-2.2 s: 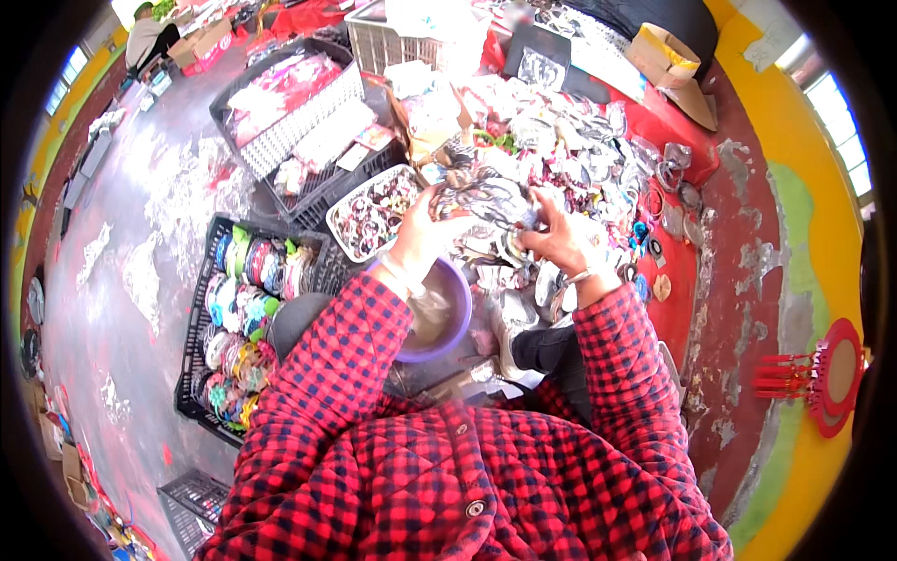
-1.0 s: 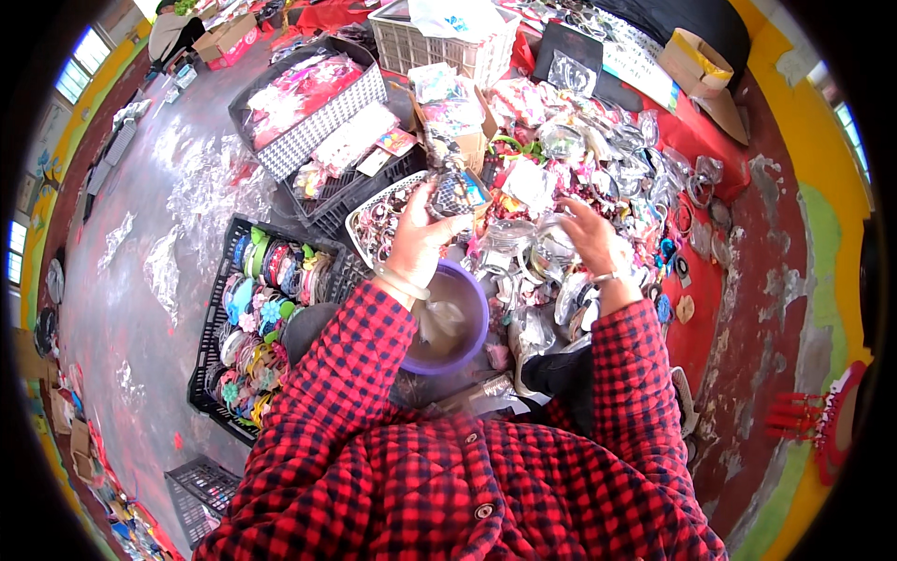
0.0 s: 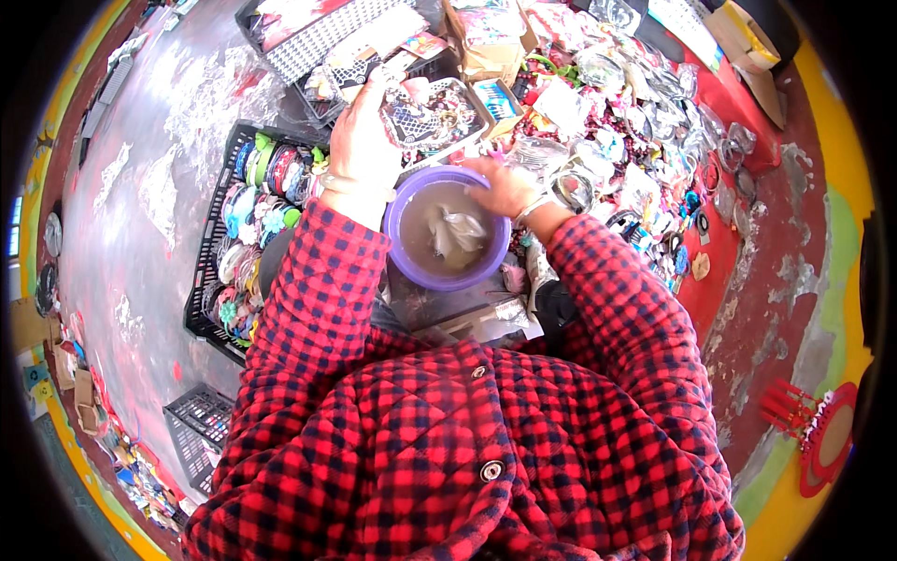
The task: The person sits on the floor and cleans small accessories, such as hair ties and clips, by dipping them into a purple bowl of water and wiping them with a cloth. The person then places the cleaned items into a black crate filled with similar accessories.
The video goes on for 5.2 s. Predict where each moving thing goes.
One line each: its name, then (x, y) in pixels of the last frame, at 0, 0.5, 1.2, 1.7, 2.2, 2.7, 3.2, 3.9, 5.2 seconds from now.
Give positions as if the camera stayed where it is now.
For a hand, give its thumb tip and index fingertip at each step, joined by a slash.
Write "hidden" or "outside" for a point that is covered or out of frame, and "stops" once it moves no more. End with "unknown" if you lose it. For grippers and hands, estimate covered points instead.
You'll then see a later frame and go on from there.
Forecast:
black-and-white patterned bow headbands: (404, 115) (365, 138) (379, 136) (377, 129) (386, 126) (387, 131) (389, 133) (390, 133) (396, 131)
gray wiping cloth: (455, 231) (444, 228) (457, 227) (452, 232) (486, 254) (474, 236) (462, 239) (456, 228) (440, 226)
left hand: (382, 85)/(403, 82) (349, 118)/(364, 110) (352, 104)/(377, 105) (366, 102)/(384, 103) (374, 103)/(394, 106) (369, 105)/(396, 112) (376, 105)/(395, 107) (377, 106)/(394, 110) (386, 107)/(401, 107)
right hand: (468, 195)/(466, 166) (442, 254)/(445, 215) (465, 247)/(471, 242) (466, 194)/(468, 195) (491, 224)/(489, 233) (475, 220)/(472, 226) (457, 226)/(453, 226) (456, 222)/(455, 213) (437, 207)/(440, 218)

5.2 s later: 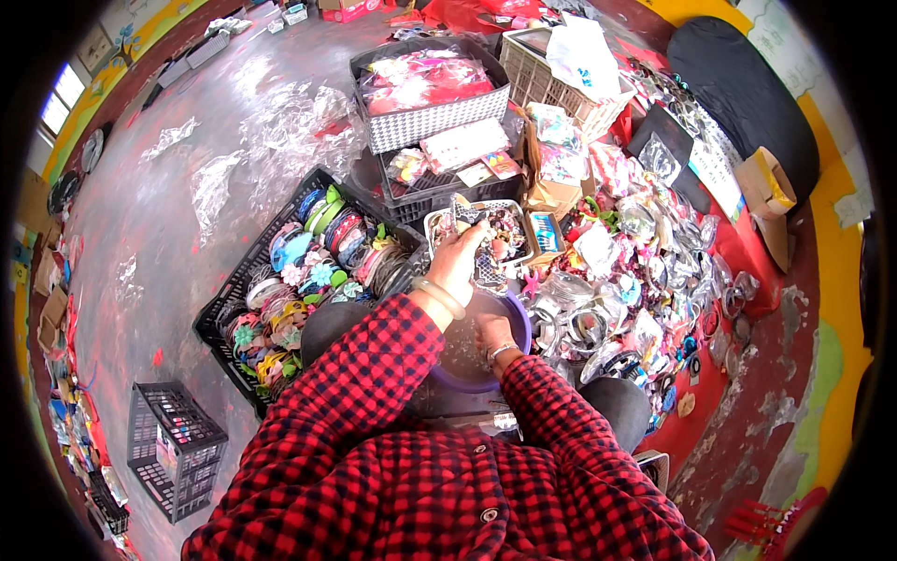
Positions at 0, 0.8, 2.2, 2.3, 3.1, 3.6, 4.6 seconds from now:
right hand: (476, 315)/(476, 325) (480, 321)/(474, 308) (482, 307)/(479, 320) (483, 305)/(480, 319) (478, 314)/(480, 324) (478, 323)/(472, 307) (483, 319)/(481, 302)

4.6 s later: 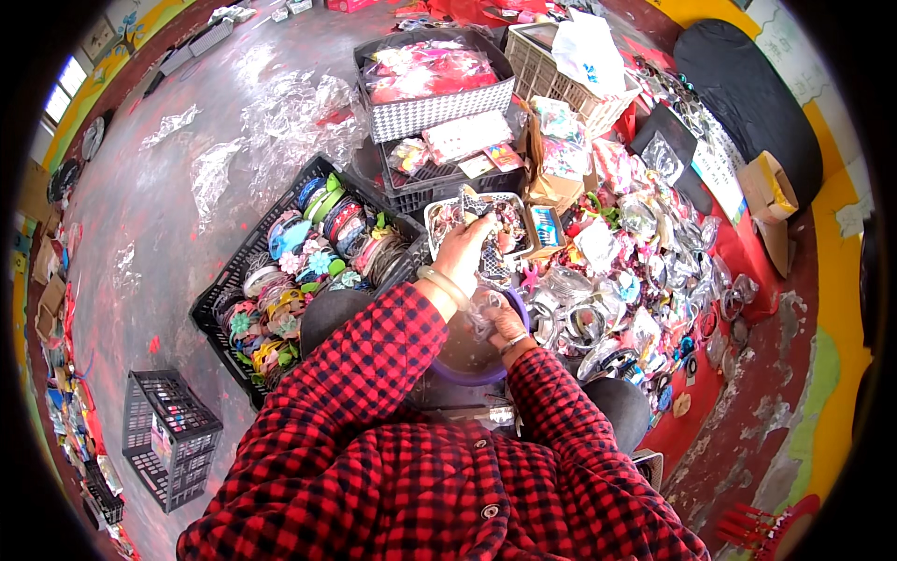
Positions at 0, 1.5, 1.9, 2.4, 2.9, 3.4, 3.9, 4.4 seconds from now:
black-and-white patterned bow headbands: (488, 238) (490, 240) (491, 240) (493, 240) (491, 238) (477, 235) (503, 272) (529, 293)
gray wiping cloth: (482, 313) (479, 337) (481, 333) (484, 329) (482, 330) (508, 320) (641, 277) (632, 262)
left hand: (489, 217)/(498, 224) (489, 216)/(498, 221) (491, 216)/(503, 225) (492, 215)/(501, 222) (491, 212)/(500, 220) (464, 182)/(500, 207) (525, 247)/(534, 233) (550, 263)/(558, 268)
right hand: (482, 312)/(481, 295) (465, 324)/(467, 318) (469, 311)/(467, 314) (478, 294)/(486, 312) (479, 298)/(472, 310) (533, 288)/(515, 282) (662, 246)/(661, 231) (682, 246)/(664, 232)

